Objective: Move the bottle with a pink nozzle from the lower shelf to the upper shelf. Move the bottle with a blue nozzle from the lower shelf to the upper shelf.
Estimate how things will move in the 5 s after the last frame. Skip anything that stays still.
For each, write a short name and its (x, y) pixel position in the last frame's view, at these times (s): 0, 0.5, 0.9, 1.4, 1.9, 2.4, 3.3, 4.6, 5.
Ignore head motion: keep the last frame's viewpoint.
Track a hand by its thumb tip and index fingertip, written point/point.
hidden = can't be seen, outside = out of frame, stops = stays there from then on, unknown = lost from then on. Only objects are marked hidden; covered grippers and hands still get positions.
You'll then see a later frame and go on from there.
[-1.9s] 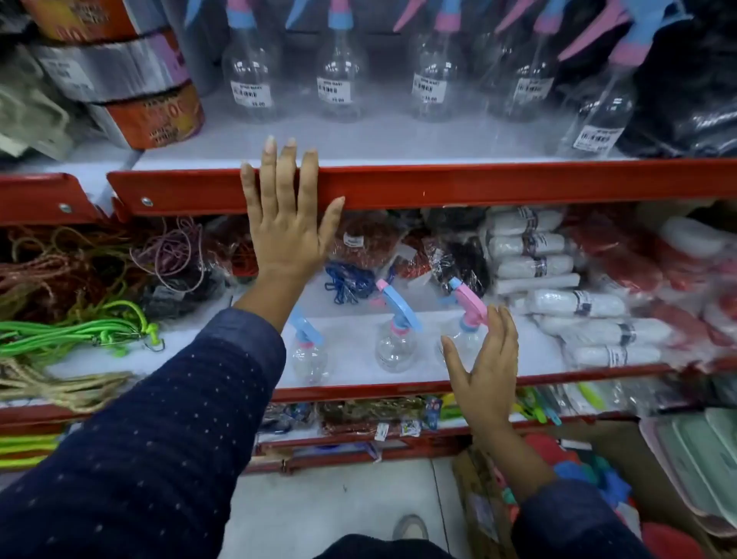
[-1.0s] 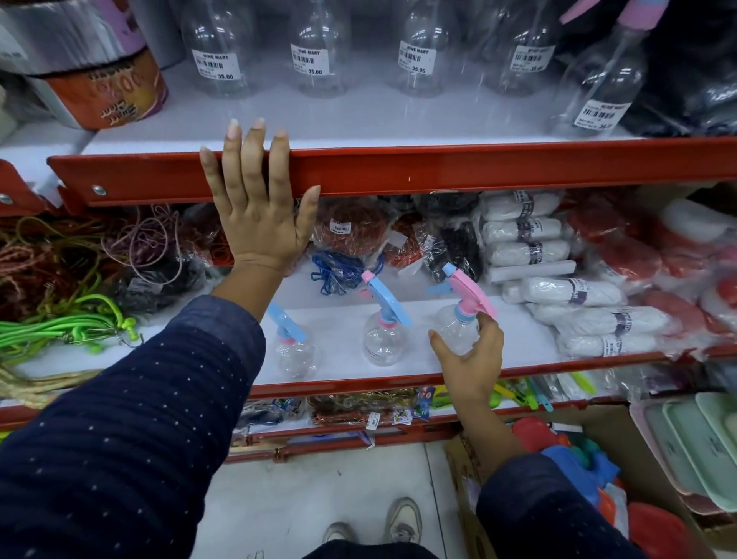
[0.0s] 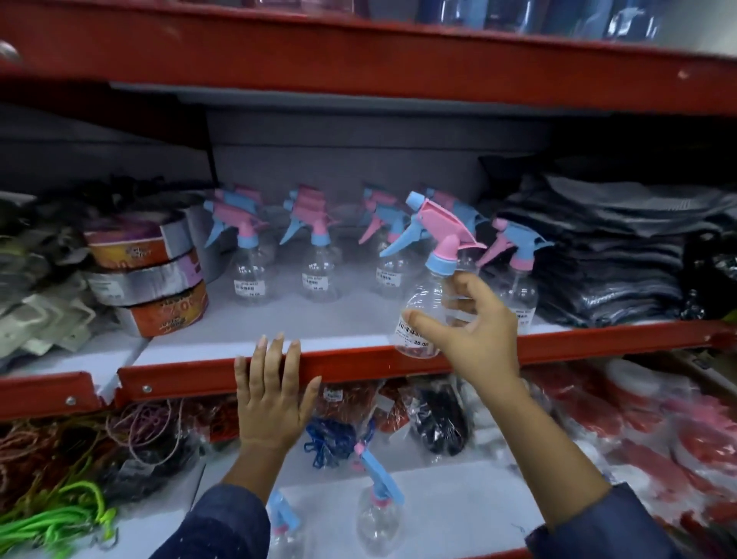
clear spray bottle with pink head: (431, 282) (404, 271) stops
clear spray bottle with blue head: (380, 507) (380, 507) (380, 507) (380, 507) (380, 507) (380, 507) (381, 475) (321, 278) (322, 278)
left hand: (313, 366)/(289, 337) (313, 366)/(288, 333) (313, 365)/(288, 334) (314, 366)/(291, 334) (307, 369)/(275, 333) (268, 379)/(242, 340) stops
right hand: (404, 314)/(435, 283) (386, 292)/(414, 269) (380, 293)/(420, 267) (390, 290)/(413, 265) (387, 381)/(413, 334) (370, 527)/(407, 483) (354, 519)/(390, 471) (294, 307)/(328, 276) (292, 300)/(335, 274)

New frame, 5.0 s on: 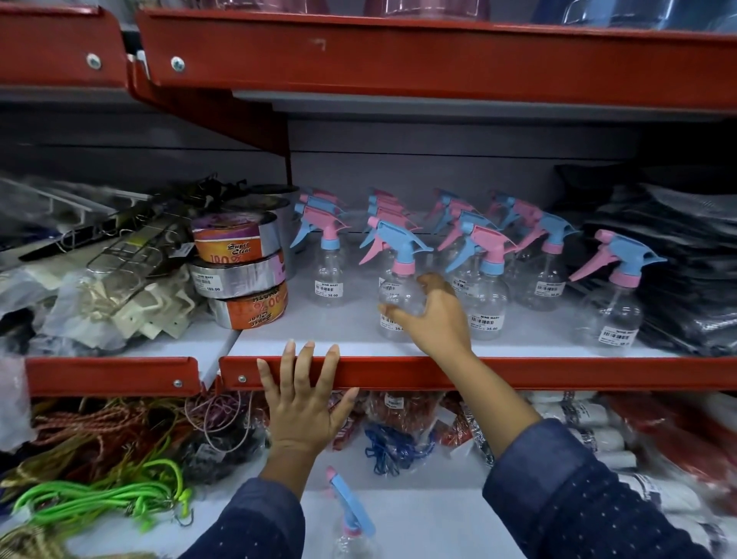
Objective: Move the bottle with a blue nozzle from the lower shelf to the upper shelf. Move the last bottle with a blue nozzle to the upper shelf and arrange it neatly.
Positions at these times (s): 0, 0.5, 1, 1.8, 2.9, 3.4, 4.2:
clear spray bottle with blue head: (352, 527) (352, 527) (352, 527) (354, 534) (405, 388) (338, 270) (321, 287)
left hand: (352, 375)/(329, 337) (352, 375)/(329, 337) (350, 377)/(329, 338) (352, 378)/(328, 341) (307, 371)/(281, 331) stops
right hand: (379, 303)/(418, 280) (386, 299)/(419, 265) (394, 395)/(423, 341) outside/(364, 507) (379, 447)/(407, 384) (311, 307)/(345, 265) (300, 311)/(335, 279)

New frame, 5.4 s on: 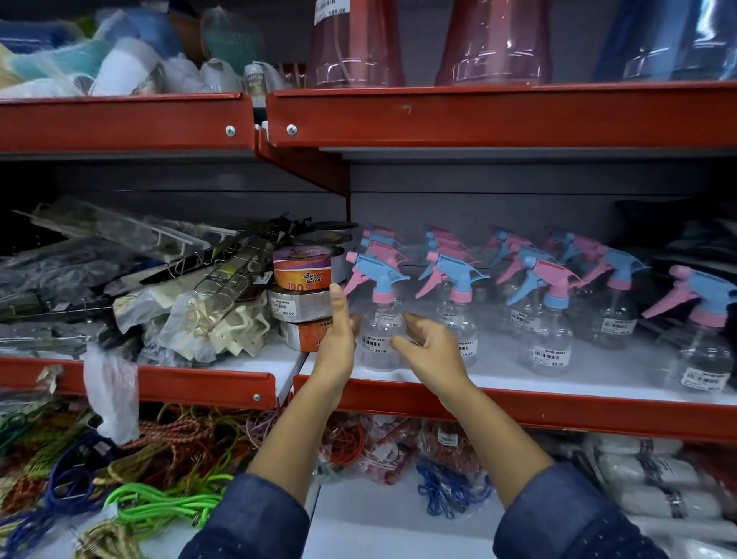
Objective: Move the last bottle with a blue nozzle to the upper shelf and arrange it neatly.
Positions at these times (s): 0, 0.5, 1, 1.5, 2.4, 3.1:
clear spray bottle with pink head: (552, 319) (552, 319) (552, 319) (552, 319) (560, 322) (597, 310)
left hand: (336, 287)/(361, 301) (347, 284)/(368, 298) (411, 292)/(429, 307) (446, 286)/(434, 307) (555, 289)/(526, 309) (619, 305)/(621, 319)
right hand: (390, 338)/(404, 309) (387, 346)/(403, 310) (485, 320)/(495, 298) (478, 332)/(486, 307) (578, 329)/(586, 306) (706, 335)/(711, 314)

